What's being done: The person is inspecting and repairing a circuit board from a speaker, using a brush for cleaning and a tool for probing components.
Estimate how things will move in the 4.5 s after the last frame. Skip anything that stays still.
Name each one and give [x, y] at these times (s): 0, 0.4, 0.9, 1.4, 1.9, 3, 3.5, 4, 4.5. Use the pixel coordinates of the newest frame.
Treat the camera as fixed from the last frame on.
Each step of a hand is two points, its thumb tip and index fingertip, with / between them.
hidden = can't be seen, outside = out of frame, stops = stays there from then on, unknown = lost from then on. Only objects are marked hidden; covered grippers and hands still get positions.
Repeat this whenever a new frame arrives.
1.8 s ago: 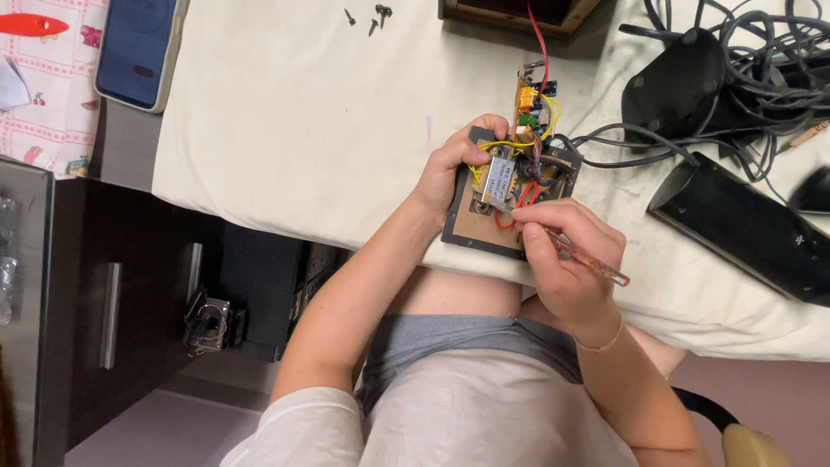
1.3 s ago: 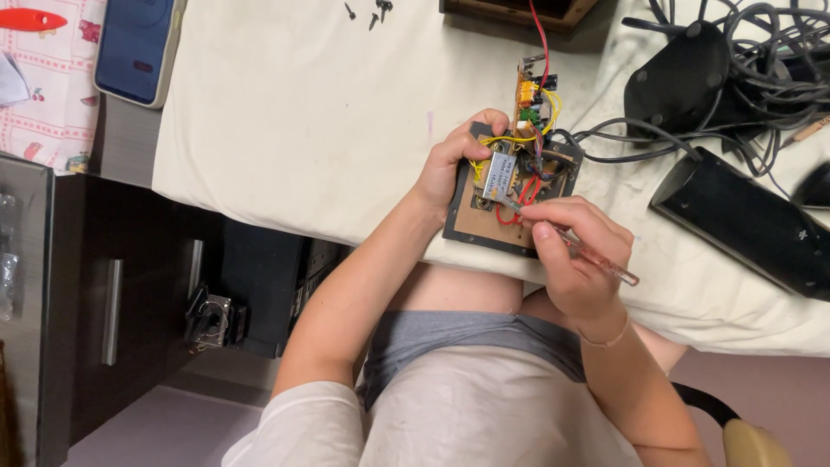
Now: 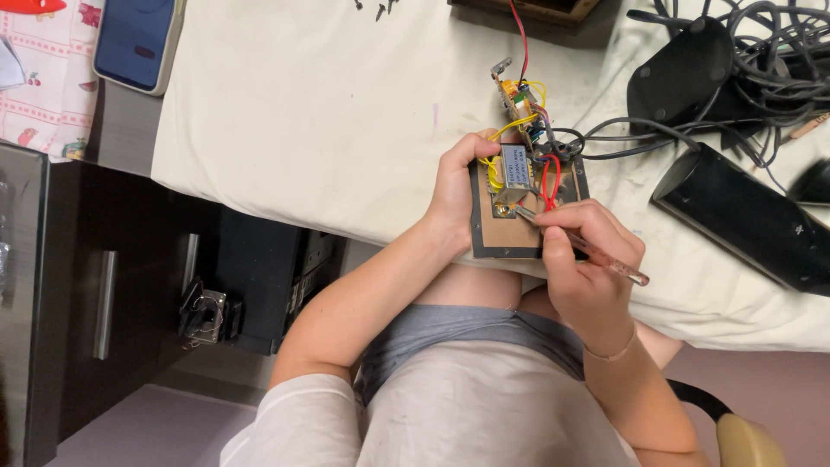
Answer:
small brush with clear pink handle: [581, 245] [587, 248] [575, 255] [563, 251] [582, 231] [569, 252] [558, 242] [562, 245] [564, 249]
right hand: [554, 224]/[538, 227] [558, 228]/[546, 230] [543, 232]/[528, 232] [534, 225]/[520, 225] [560, 207]/[547, 214] [550, 223]/[525, 222] [539, 217]/[517, 221] [542, 220]/[522, 219] [546, 224]/[526, 221]

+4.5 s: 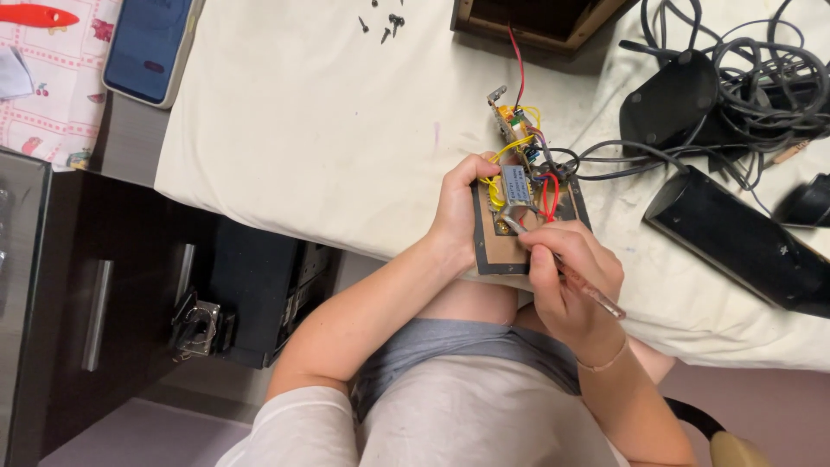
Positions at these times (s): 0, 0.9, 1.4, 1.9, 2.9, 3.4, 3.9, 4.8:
small brush with clear pink handle: [562, 266] [563, 274] [563, 273] [566, 276] [575, 278] [559, 273] [565, 269] [577, 267]
right hand: [545, 241]/[525, 238] [545, 247]/[528, 238] [542, 250]/[528, 239] [547, 250]/[533, 237] [559, 248]/[543, 238] [542, 245]/[523, 248] [547, 243]/[524, 245] [555, 239]/[534, 239]

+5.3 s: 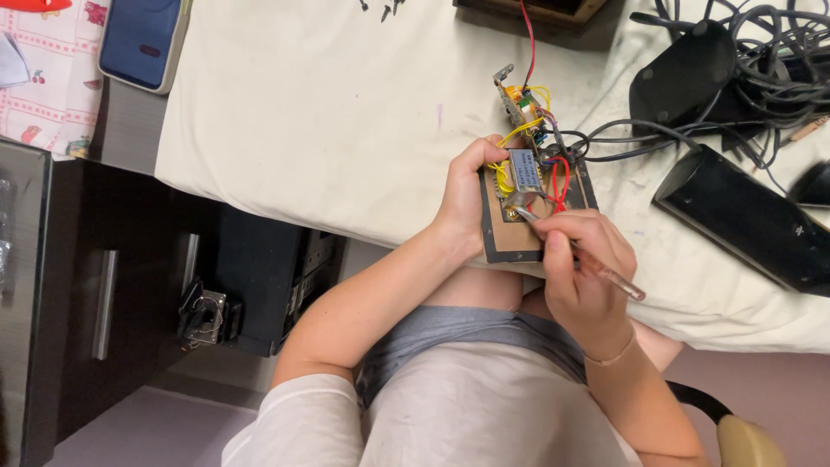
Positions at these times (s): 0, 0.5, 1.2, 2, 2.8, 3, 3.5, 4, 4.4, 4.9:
speaker back panel with transformer and circuit board: [536, 188] [535, 190] [535, 188] [529, 185] [517, 176] [516, 175] [522, 172] stops
small brush with clear pink handle: [578, 253] [568, 256] [577, 258] [614, 237] [570, 174] [581, 184] [620, 159] [578, 226] [571, 207] [569, 204]
left hand: [506, 153]/[499, 153] [504, 152]/[501, 152] [505, 152]/[504, 152] [501, 144]/[511, 133] [517, 161]/[509, 124] [517, 157]/[511, 119] [510, 135]/[509, 114] [510, 142]/[501, 112] [511, 152]/[500, 114] [515, 154]/[502, 114]
right hand: [556, 225]/[538, 225] [552, 232]/[532, 232] [559, 228]/[541, 226] [597, 213]/[580, 204] [523, 180]/[560, 146] [540, 185]/[571, 158] [570, 151]/[610, 142] [571, 219]/[555, 197] [557, 191]/[558, 184] [559, 195]/[558, 188]

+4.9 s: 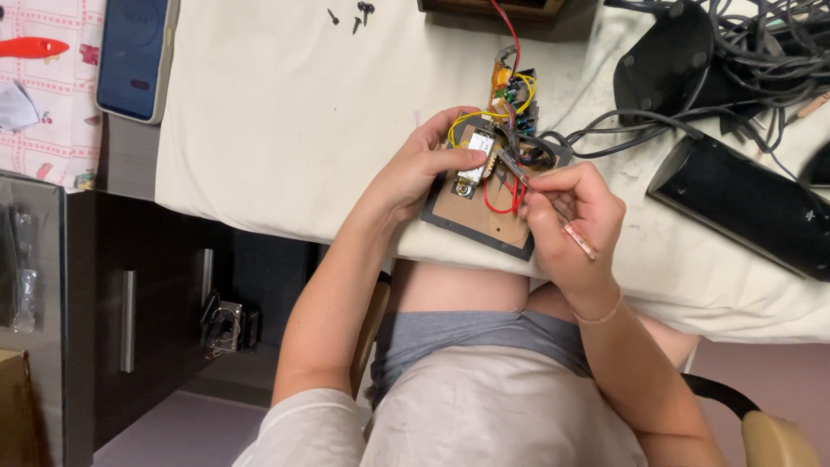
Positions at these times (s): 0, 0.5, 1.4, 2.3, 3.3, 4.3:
small brush with clear pink handle: [547, 205] [545, 215] [529, 231] [529, 221] [542, 205] [549, 206]
right hand: [537, 196]/[536, 190] [534, 199]/[532, 196] [516, 218]/[513, 217] [524, 215]/[520, 212] [526, 194]/[528, 184] [541, 189]/[541, 194]

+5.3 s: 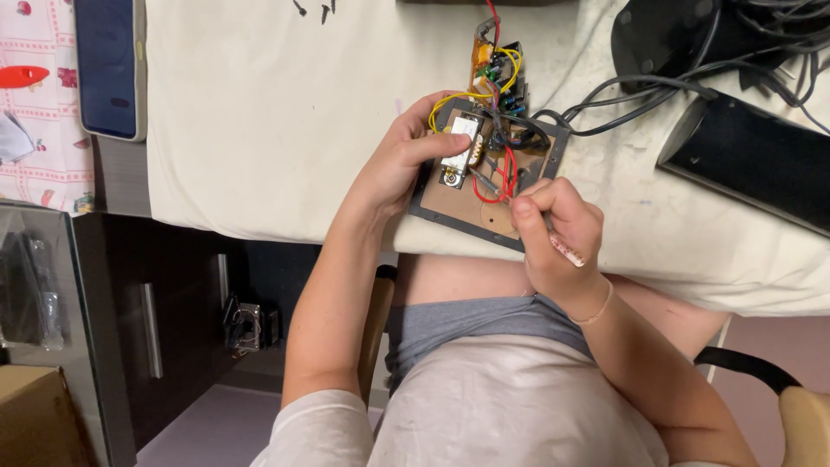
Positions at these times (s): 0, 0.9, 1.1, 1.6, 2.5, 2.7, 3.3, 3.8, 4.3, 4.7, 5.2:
speaker back panel with transformer and circuit board: [490, 160] [491, 161] [491, 161] [459, 151] [445, 187] [470, 169] [464, 162] [466, 162] [464, 157] stops
small brush with clear pink handle: [527, 218] [533, 198] [530, 194] [595, 212] [532, 203] [542, 192] [557, 170] [573, 100] [635, 111] [580, 129] [612, 128]
left hand: [468, 134]/[466, 95] [471, 140]/[468, 96] [471, 141]/[465, 97] [472, 185]/[412, 104] [484, 244]/[408, 186] [494, 213]/[441, 160] [487, 206]/[439, 150] [490, 201]/[441, 151] [486, 200]/[436, 148] stops
right hand: [519, 193]/[521, 222] [527, 176]/[529, 195] [519, 176]/[523, 184] [590, 217]/[591, 191] [483, 201]/[511, 174] [501, 182]/[523, 157] [500, 174]/[484, 169] [506, 122]/[493, 128] [552, 100]/[554, 113] [521, 116]/[515, 126] [551, 127]/[530, 130]

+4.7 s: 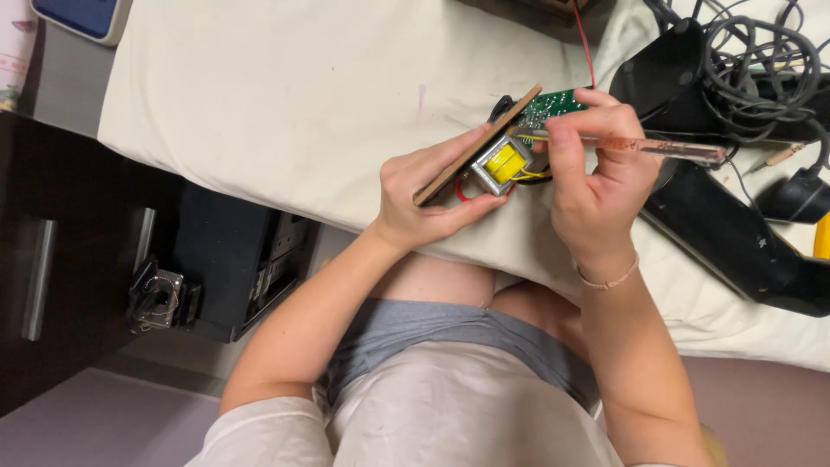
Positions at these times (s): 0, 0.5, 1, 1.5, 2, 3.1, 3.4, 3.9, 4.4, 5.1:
small brush with clear pink handle: [617, 144] [650, 147] [611, 148] [582, 159] [598, 160] [621, 139] [635, 144] [633, 237] [592, 231] [569, 251]
right hand: [568, 120]/[557, 129] [600, 133]/[571, 135] [563, 137]/[539, 151] [529, 152]/[513, 159] [547, 156]/[528, 165] [574, 125]/[555, 127] [585, 130]/[564, 136] [598, 218]/[591, 197] [561, 201]/[554, 182] [534, 218]/[524, 208]

